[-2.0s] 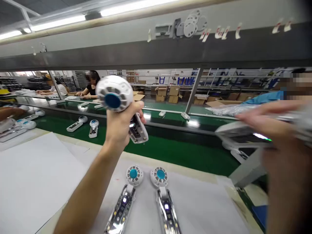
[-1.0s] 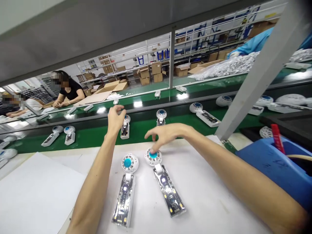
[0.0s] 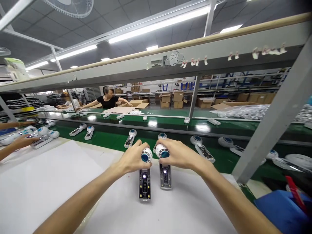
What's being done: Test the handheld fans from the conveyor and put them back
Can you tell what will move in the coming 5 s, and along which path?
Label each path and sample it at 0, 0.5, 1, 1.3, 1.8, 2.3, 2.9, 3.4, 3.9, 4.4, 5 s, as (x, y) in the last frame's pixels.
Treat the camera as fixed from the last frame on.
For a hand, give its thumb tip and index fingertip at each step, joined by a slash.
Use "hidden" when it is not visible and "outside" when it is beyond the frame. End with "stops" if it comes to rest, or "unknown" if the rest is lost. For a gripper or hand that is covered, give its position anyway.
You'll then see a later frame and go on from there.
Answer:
white handheld fan with blue center: (145, 174) (149, 188) (148, 194) (148, 196) (148, 197) (148, 196) (147, 203) (219, 211) outside outside hidden
white handheld fan with blue center: (164, 167) (174, 197) (172, 199) (172, 200) (173, 201) (173, 200) (174, 204) (191, 212) outside outside hidden
left hand: (151, 164)/(149, 152) (156, 175)/(152, 162) (150, 203)/(153, 165) (149, 207)/(154, 165) (148, 207)/(154, 167) (149, 207)/(154, 168) (150, 202)/(156, 168) unknown
right hand: (162, 160)/(157, 148) (163, 179)/(156, 163) unknown

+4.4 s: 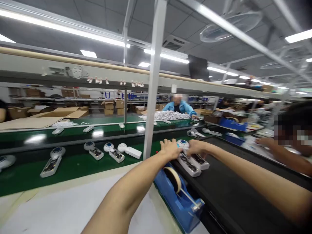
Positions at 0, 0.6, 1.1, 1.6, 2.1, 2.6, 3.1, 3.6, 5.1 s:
white handheld fan with blue center: (53, 162) (53, 162) (21, 157) (19, 140) (20, 121) (36, 119) (35, 113) (50, 115) hidden
white handheld fan with blue center: (94, 151) (94, 151) (67, 149) (64, 146) (72, 127) (58, 115) (50, 110) (55, 107) hidden
left hand: (185, 149)/(177, 143) (98, 148)/(93, 147) (44, 155)/(38, 157) (41, 136)/(46, 138) (56, 131)/(54, 119) (64, 135)/(63, 120) (67, 135)/(65, 121) (73, 135)/(71, 125) unknown
right hand: (189, 155)/(192, 155) (111, 157)/(115, 155) (73, 160)/(77, 154) (62, 148)/(64, 150) (86, 133)/(86, 125) (87, 130)/(92, 114) (88, 131)/(93, 117) (91, 132)/(96, 119) unknown

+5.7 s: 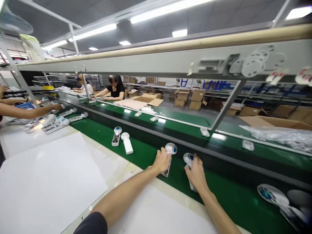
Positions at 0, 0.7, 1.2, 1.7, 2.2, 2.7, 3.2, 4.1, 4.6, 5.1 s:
white handheld fan with blue center: (169, 158) (163, 146) stops
white handheld fan with blue center: (191, 170) (120, 137) stops
white handheld fan with blue center: (117, 136) (112, 132) (143, 123) (179, 139) (182, 139) (189, 138) (196, 138) (226, 141) (176, 147) (159, 149)
white handheld fan with blue center: (127, 143) (124, 140) (181, 137) (232, 143) (224, 144) (225, 146) (230, 147) (246, 161) (217, 164) (203, 165)
left hand: (173, 155)/(170, 153) (117, 134)/(113, 134) (145, 126)/(149, 125) (203, 148)/(191, 130) (198, 150)/(186, 128) (197, 151)/(184, 128) (196, 151)/(184, 130) (193, 144)/(178, 133) unknown
right hand: (187, 163)/(193, 153) (122, 144)/(125, 143) (191, 144)/(185, 147) (247, 156)/(233, 146) (226, 154)/(224, 141) (224, 157)/(222, 140) (226, 157)/(228, 137) (234, 153)/(223, 147) unknown

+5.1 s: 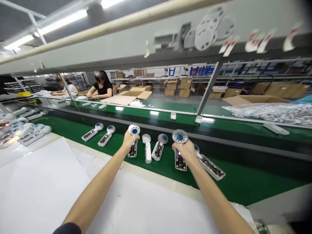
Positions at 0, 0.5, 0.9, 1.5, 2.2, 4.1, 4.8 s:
white handheld fan with blue center: (133, 141) (83, 127) stops
white handheld fan with blue center: (180, 150) (109, 136) stops
white handheld fan with blue center: (147, 148) (139, 146) (137, 145) (162, 123) (187, 120) (147, 136) (169, 148)
white handheld fan with blue center: (159, 147) (150, 144) (148, 141) (204, 129) (223, 124) hidden (228, 143)
left hand: (140, 132)/(138, 132) (144, 147)/(140, 145) (143, 146)/(140, 143) (163, 131)/(161, 120) (178, 138)/(169, 116) (152, 126)/(145, 127) (175, 144)/(170, 140)
right hand: (174, 143)/(177, 138) (149, 143)/(151, 144) (147, 137)/(148, 139) (193, 139)/(193, 120) (206, 145)/(210, 116) unknown

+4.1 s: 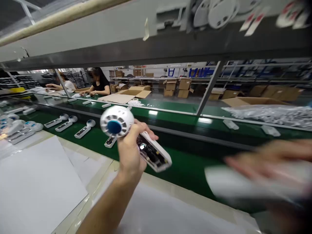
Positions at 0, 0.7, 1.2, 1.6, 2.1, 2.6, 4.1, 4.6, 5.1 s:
white handheld fan with blue center: (136, 140) (167, 151) (170, 153) stops
white handheld fan with blue center: hidden (236, 147) (197, 162) (80, 129) stops
white handheld fan with blue center: (199, 179) (199, 179) (114, 136) (133, 136) hidden hidden hidden (161, 145) (133, 141)
white handheld fan with blue center: hidden hidden hidden hidden hidden outside outside (228, 163) (212, 157)
left hand: (149, 126)/(141, 126) (174, 145)/(169, 141) (125, 134)/(120, 131) (134, 129)/(135, 131) (209, 161)/(190, 127) (183, 150)/(189, 136) (197, 154)/(173, 122) (169, 134)/(158, 136) (152, 132)/(146, 132)

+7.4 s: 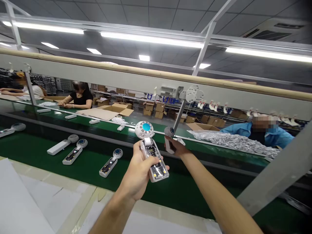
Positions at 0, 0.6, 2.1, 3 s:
white handheld fan with blue center: (152, 151) (154, 149) (162, 152) (165, 153)
white handheld fan with blue center: (170, 140) (172, 149) (187, 156) (189, 156)
left hand: (161, 155)/(150, 142) (164, 157)/(152, 140) (174, 164)/(163, 145) (177, 167)/(166, 146)
right hand: (166, 135)/(164, 137) (172, 154)/(170, 140) (185, 165)/(183, 143) (186, 165)/(185, 142)

